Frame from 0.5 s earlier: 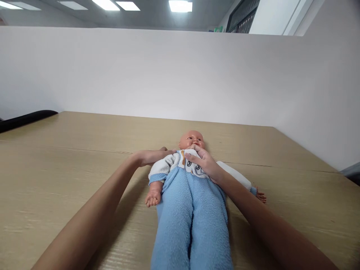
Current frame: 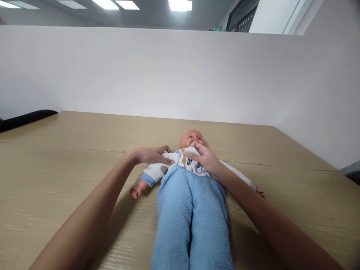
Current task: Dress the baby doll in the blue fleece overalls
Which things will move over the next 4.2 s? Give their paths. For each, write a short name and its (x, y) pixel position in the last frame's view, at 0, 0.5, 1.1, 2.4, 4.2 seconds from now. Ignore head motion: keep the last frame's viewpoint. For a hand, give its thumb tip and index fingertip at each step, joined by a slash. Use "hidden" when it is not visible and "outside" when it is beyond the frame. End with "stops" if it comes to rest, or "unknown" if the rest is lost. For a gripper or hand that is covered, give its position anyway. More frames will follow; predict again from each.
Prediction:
left hand: (175, 163)/(173, 158) (172, 164)/(170, 156) (171, 172)/(169, 176) (210, 164)/(212, 157) (216, 160)/(211, 164)
right hand: (185, 152)/(192, 153) (196, 158)/(202, 164) (194, 161)/(197, 164) (247, 198)/(246, 185) (227, 167)/(224, 170)

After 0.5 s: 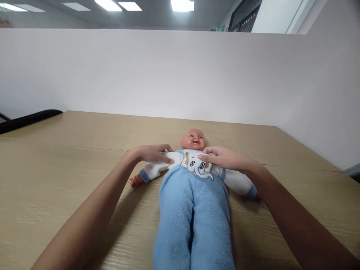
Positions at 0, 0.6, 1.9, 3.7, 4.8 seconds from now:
left hand: (174, 162)/(172, 155) (173, 170)/(170, 175) (211, 162)/(213, 156) (217, 159)/(212, 163) (207, 152)/(205, 151)
right hand: (197, 157)/(204, 163) (195, 159)/(198, 163) (248, 197)/(247, 184) (228, 165)/(225, 169) unknown

